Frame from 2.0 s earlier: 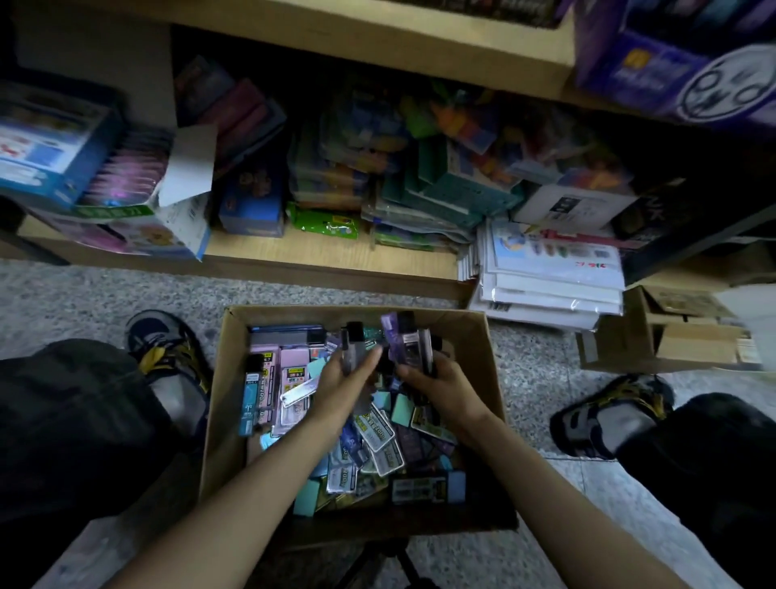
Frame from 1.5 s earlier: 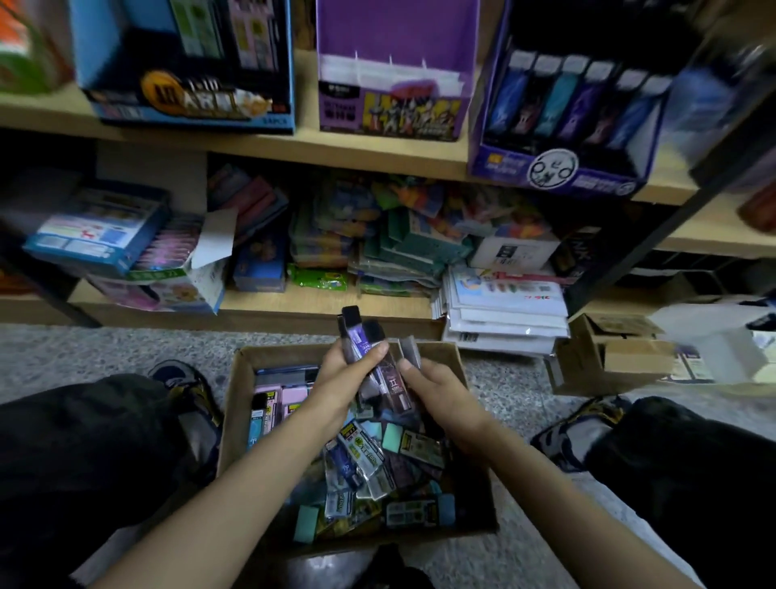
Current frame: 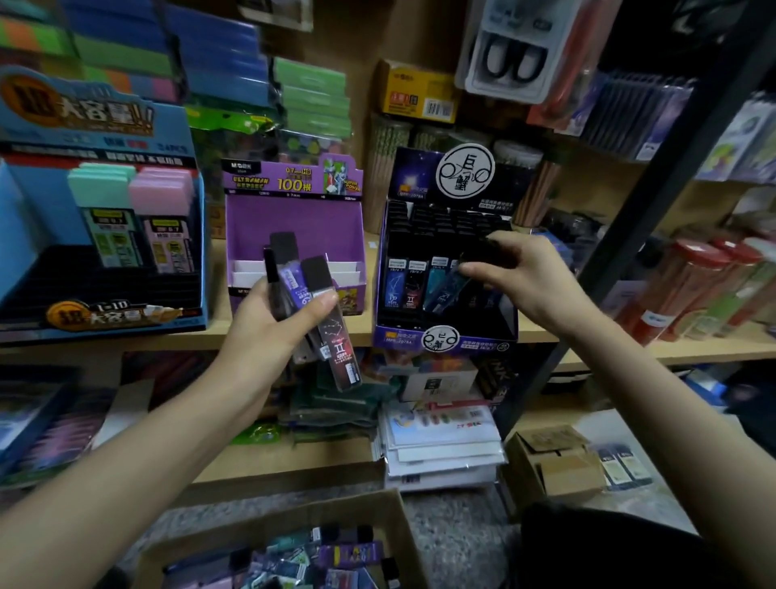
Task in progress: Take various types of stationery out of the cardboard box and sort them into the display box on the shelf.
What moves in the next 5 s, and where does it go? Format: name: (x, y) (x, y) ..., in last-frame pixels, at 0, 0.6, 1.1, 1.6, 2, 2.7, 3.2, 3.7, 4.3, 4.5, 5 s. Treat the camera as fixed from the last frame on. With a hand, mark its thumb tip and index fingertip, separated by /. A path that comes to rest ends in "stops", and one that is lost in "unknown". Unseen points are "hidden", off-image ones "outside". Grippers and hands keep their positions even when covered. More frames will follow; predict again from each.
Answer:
slim teal lead case with black cap: (456, 284) (436, 284) stops
slim red and black lead case: (333, 325) (350, 329) (360, 334) (481, 264) (470, 279) (457, 287) stops
slim blue-violet lead case with black cap: (295, 289) (314, 294) (335, 325) (337, 323) (335, 322) (345, 329) (340, 315) (407, 323) (518, 273) (496, 283) (480, 293)
slim pink-purple lead case with black cap: hidden hidden hidden hidden hidden hidden hidden (341, 319) (381, 339) stops
slim dark purple lead case with black cap: (276, 291) (289, 287) (295, 299) (296, 289) (292, 287) (306, 295) (295, 282) (323, 300) (361, 315) stops
left hand: (330, 295)/(320, 278) (348, 298)/(340, 281) (347, 291)/(352, 290) (340, 279)/(347, 283) (337, 279)/(343, 281) (349, 286)/(354, 285) (337, 276)/(344, 281) (364, 297)/(366, 303) (386, 312)/(400, 322) (379, 311)/(393, 323) (402, 318)/(388, 307)
right hand: (459, 264)/(463, 258) (432, 257)/(459, 284) (358, 338)/(361, 335) (475, 266)/(488, 267) (467, 276)/(475, 273) (458, 287)/(464, 292) (341, 363)/(351, 367) (431, 333)/(423, 334) (544, 250)/(544, 235) (516, 261)/(510, 247) (490, 260)/(496, 263)

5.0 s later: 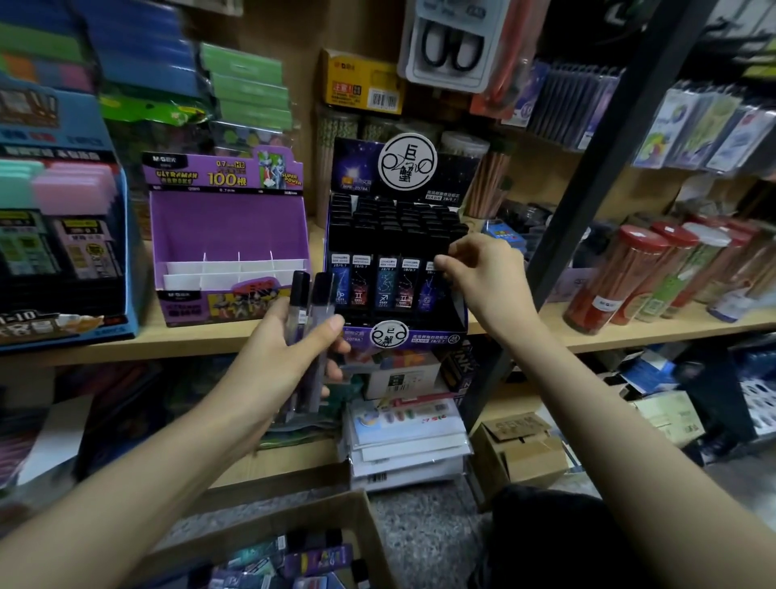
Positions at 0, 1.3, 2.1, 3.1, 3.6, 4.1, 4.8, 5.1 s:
slim pink-purple lead case with black cap: (318, 340) (459, 268) (451, 284) stops
slim dark purple lead case with black cap: (296, 318) (301, 339) (318, 334) (347, 274) (339, 285) stops
left hand: (340, 315)/(329, 305) (325, 289)/(344, 311) (329, 287)/(340, 297) (275, 316)/(257, 267) (236, 323)/(237, 301) outside outside outside
right hand: (436, 252)/(443, 255) (471, 248)/(469, 241) (453, 247)/(452, 250) (360, 244)/(357, 236) (348, 257)/(358, 268) (313, 539)/(317, 539) outside/(329, 583) outside

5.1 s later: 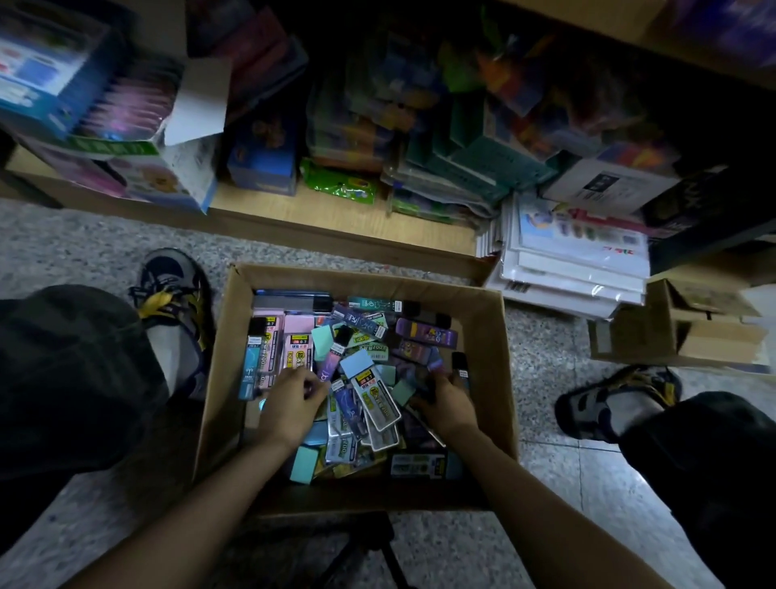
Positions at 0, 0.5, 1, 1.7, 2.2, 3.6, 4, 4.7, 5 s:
slim blue lead case with black cap: hidden hidden hidden (470, 372) (481, 336) outside outside outside outside
wide lead case with mint cap: (411, 396) (427, 409) (438, 408) (434, 383) (445, 358) outside outside outside outside
purple cartoon lead case: hidden hidden hidden (407, 400) (425, 407) outside outside outside outside
slim pink-purple lead case with black cap: (332, 356) (337, 364) (349, 371) (361, 364) (415, 347) outside outside outside outside
wide lead case with light blue cap: (371, 390) (371, 390) (386, 380) (372, 423) (406, 490) outside outside hidden hidden
left hand: (326, 379)/(318, 380) (347, 389)/(330, 387) (372, 390)/(360, 391) (390, 385)/(370, 362) (470, 414)/(442, 351) outside outside unknown
right hand: (414, 397)/(430, 372) (414, 414)/(431, 397) (426, 414)/(435, 399) (419, 392)/(419, 377) (432, 372)/(421, 353) outside outside unknown

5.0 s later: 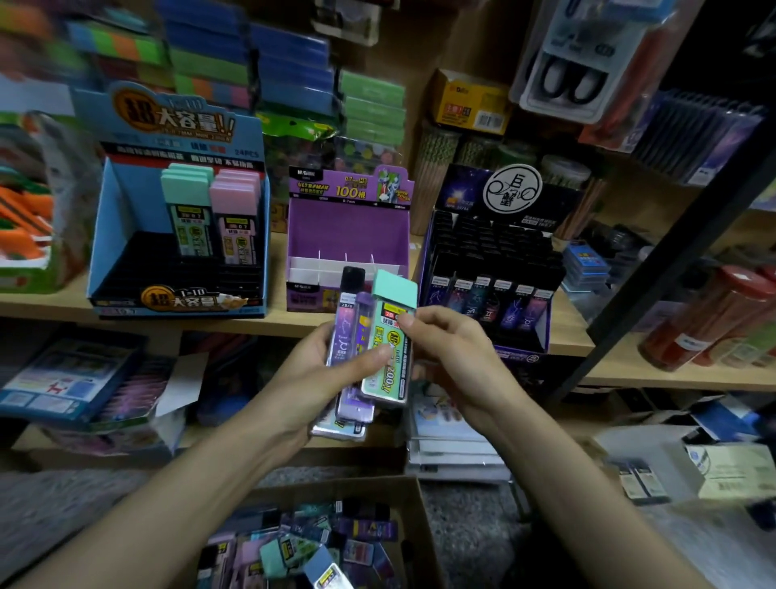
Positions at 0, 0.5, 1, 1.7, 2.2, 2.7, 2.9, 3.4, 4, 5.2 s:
wide lead case with mint cap: (389, 338) (284, 237) (173, 203) (182, 222) stops
purple cartoon lead case: (356, 376) (175, 307) (49, 310) (82, 302) (177, 311) (334, 205) (310, 211) (305, 235) stops
slim pink-purple lead case with black cap: (344, 321) (133, 274) outside (27, 270) (136, 278) (200, 259) (207, 265) (200, 269) (343, 294) (487, 305)
wide lead case with light blue cap: (338, 424) (159, 384) (37, 391) (70, 380) (148, 390) (224, 314) (229, 316) (218, 321) (318, 373) (332, 358)
left hand: (387, 356)/(387, 326) (183, 290)/(186, 276) (46, 290)/(59, 277) (80, 283)/(89, 264) (185, 298)/(187, 279) (231, 271)/(236, 264) (237, 277)/(239, 267) (233, 284)/(230, 266) (343, 332)/(353, 322) (344, 318)/(356, 311)
right hand: (398, 319)/(391, 327) (294, 232)/(309, 234) (174, 196)/(190, 167) (194, 194)/(198, 177) (188, 262)/(186, 268) (352, 178)/(361, 171) (320, 192)/(327, 182) (318, 211)/(335, 232) (357, 258)/(358, 264) (499, 282)/(496, 274)

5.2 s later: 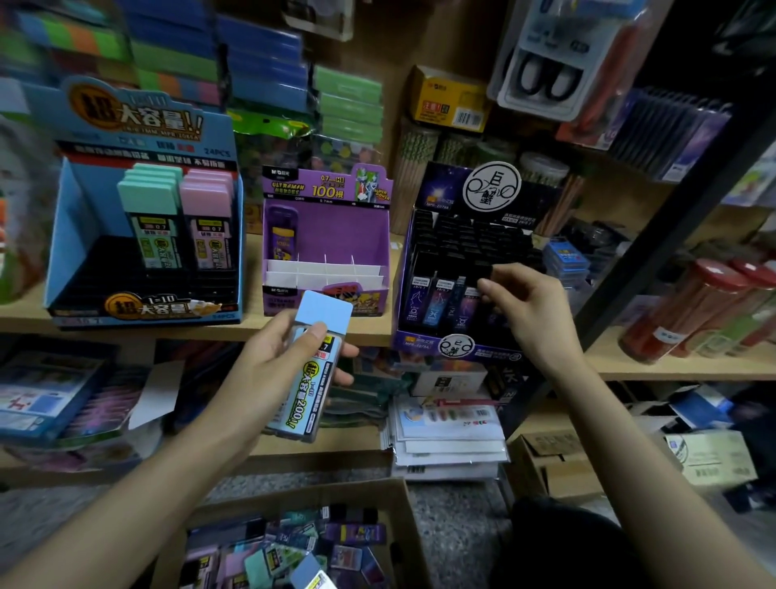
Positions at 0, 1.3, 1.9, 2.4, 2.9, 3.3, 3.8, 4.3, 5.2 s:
wide lead case with light blue cap: (309, 366) (305, 370) (176, 331) (62, 147) (86, 200) (98, 207) stops
left hand: (321, 323)/(334, 316) (315, 326)/(328, 313) (180, 283)/(197, 275) (97, 299)/(55, 264) (95, 293)/(54, 258) (66, 289)/(48, 268) (153, 416)/(156, 413) outside outside
right hand: (480, 281)/(477, 274) (475, 277)/(473, 276) (205, 274)/(209, 279) (73, 110)/(89, 114) (87, 165)/(99, 159) (100, 162)/(115, 164) (264, 397)/(267, 398) outside outside

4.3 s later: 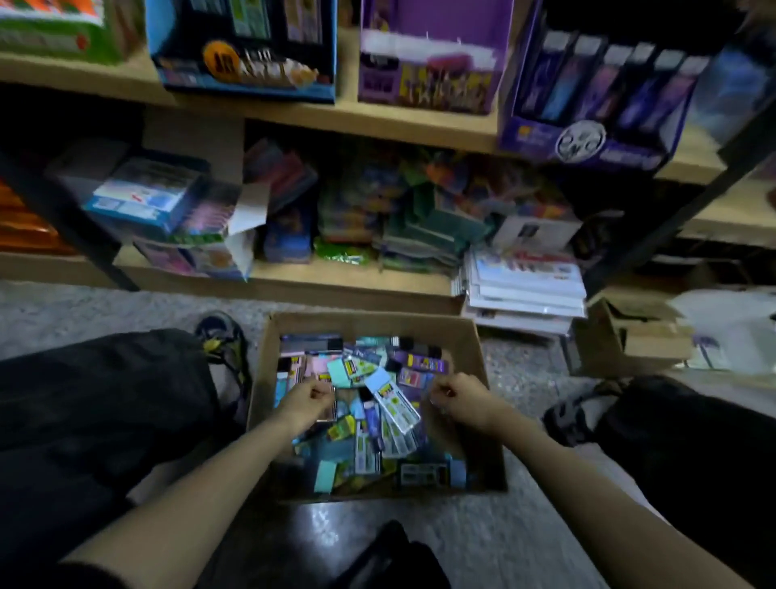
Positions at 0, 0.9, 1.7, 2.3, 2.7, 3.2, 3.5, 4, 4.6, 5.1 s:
wide lead case with light blue cap: (393, 400) (377, 401) (411, 374) (412, 338) (382, 211) (232, 41) outside outside outside outside
bunch of wide pastel lead cases: hidden (329, 406) (382, 394) (382, 343) (342, 215) (196, 67) (68, 16) (52, 10) (42, 2) outside
left hand: (327, 401)/(330, 404) (333, 398)/(328, 401) (377, 367)/(370, 374) (401, 326)/(407, 325) (371, 197)/(380, 191) (201, 1)/(251, 49) outside outside outside outside
right hand: (433, 396)/(434, 405) (369, 419)/(397, 414) (399, 388)/(394, 380) (401, 350)/(407, 328) (395, 174)/(383, 189) outside outside outside outside outside

